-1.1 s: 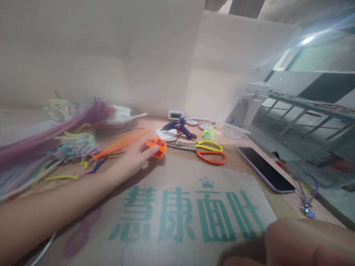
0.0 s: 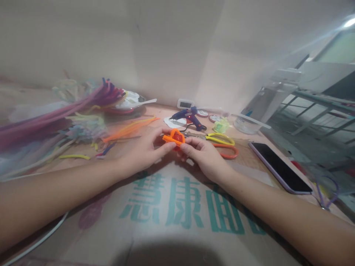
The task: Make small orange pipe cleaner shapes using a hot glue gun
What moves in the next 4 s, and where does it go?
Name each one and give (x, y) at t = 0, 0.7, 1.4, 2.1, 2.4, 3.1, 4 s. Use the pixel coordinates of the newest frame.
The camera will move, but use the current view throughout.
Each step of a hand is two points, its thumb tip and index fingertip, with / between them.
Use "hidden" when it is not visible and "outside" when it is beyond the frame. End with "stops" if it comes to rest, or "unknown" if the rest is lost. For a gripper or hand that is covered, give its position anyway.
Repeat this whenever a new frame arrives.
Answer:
left hand: (176, 143)/(178, 137) (171, 143)/(175, 141) (174, 145)/(175, 139) (171, 144)/(165, 151) (173, 146)/(168, 152) (175, 143)/(174, 137) (177, 142)/(175, 137)

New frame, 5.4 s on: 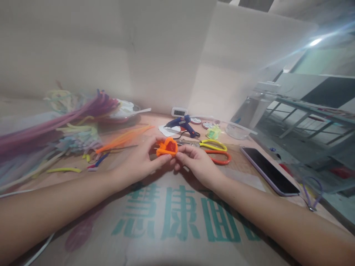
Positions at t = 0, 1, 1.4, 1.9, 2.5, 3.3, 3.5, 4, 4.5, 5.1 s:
left hand: (173, 155)/(169, 145) (168, 156)/(171, 147) (169, 155)/(171, 142) (160, 155)/(170, 143) (167, 150)/(168, 147) (169, 151)/(164, 161) (169, 151)/(166, 163) stops
right hand: (174, 153)/(175, 156) (173, 153)/(175, 156) (175, 151)/(178, 155) (177, 148)/(178, 146) (175, 153)/(178, 157) stops

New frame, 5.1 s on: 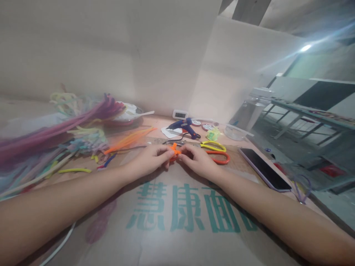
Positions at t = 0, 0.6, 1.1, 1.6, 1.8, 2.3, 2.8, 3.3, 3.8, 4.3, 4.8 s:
orange pipe cleaner shape: (175, 151) (175, 151) (176, 151) (176, 152) (176, 150) (175, 151) (176, 151) (175, 152) (175, 153) (182, 145) (177, 149)
left hand: (175, 152)/(169, 165) (175, 153)/(170, 165) (175, 154)/(170, 165) (175, 154)/(171, 164) (175, 152)/(171, 163) (170, 155)/(166, 164) (174, 152)/(169, 163) (172, 154)/(168, 165) (172, 150)/(164, 161) (170, 145)/(167, 156) (171, 147)/(170, 157)
right hand: (179, 156)/(179, 157) (179, 155)/(178, 157) (179, 155)/(179, 157) (179, 156)/(179, 157) (179, 155)/(179, 157) (179, 156)/(179, 157) (185, 158)/(182, 157) (204, 142)/(203, 146) (185, 151)/(179, 141) (184, 142)/(187, 144) (182, 150)/(181, 150)

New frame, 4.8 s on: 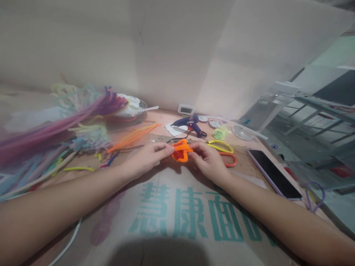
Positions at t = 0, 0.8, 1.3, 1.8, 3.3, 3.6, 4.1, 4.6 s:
orange pipe cleaner shape: (181, 151) (180, 157) (179, 158) (179, 160) (178, 152) (179, 156) stops
left hand: (175, 149)/(174, 159) (177, 154)/(173, 163) (176, 156)/(171, 164) (178, 155)/(172, 165) (172, 143)/(170, 145) (179, 152)/(175, 160) (177, 153)/(173, 166) (177, 154)/(172, 165)
right hand: (187, 152)/(186, 152) (186, 157)/(187, 156) (186, 158)/(186, 159) (185, 160)/(185, 160) (188, 151)/(185, 152) (186, 152)/(184, 153) (186, 151)/(186, 153) (202, 136)/(200, 137)

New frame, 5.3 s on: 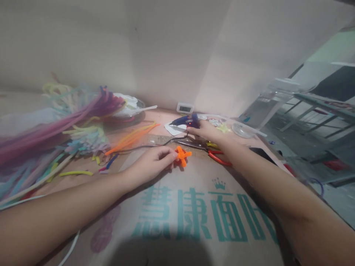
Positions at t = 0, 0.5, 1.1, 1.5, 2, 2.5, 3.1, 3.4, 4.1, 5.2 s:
blue hot glue gun: (188, 120) (192, 118) (215, 137) (214, 156) stops
left hand: (178, 154)/(177, 166) (178, 155)/(179, 166) (179, 154)/(178, 165) (178, 155)/(174, 165) (178, 155)/(175, 163) (178, 154)/(174, 159) stops
right hand: (187, 129)/(189, 127) (187, 126)/(191, 129) (206, 145)/(204, 153) (207, 164)/(209, 169) (206, 163)/(210, 165) (206, 161)/(208, 161) (205, 162)/(206, 159) (205, 162)/(207, 161) (204, 163)/(205, 158) (205, 163)/(203, 158)

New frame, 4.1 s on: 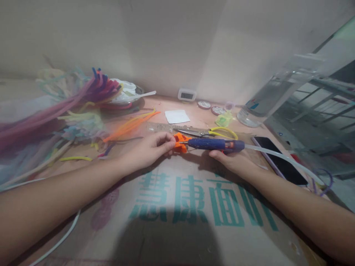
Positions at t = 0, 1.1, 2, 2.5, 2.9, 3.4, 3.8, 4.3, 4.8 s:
blue hot glue gun: (214, 145) (214, 145) (214, 145) (212, 147) (214, 145) (220, 131) (208, 118) (186, 109) (186, 110)
right hand: (205, 151)/(206, 146) (205, 151)/(204, 147) (206, 149)/(206, 148) (203, 152)/(204, 147) (205, 150)/(208, 148) (213, 135)/(211, 148) (204, 122)/(201, 124) (183, 114)/(187, 120) (198, 129)/(194, 119)

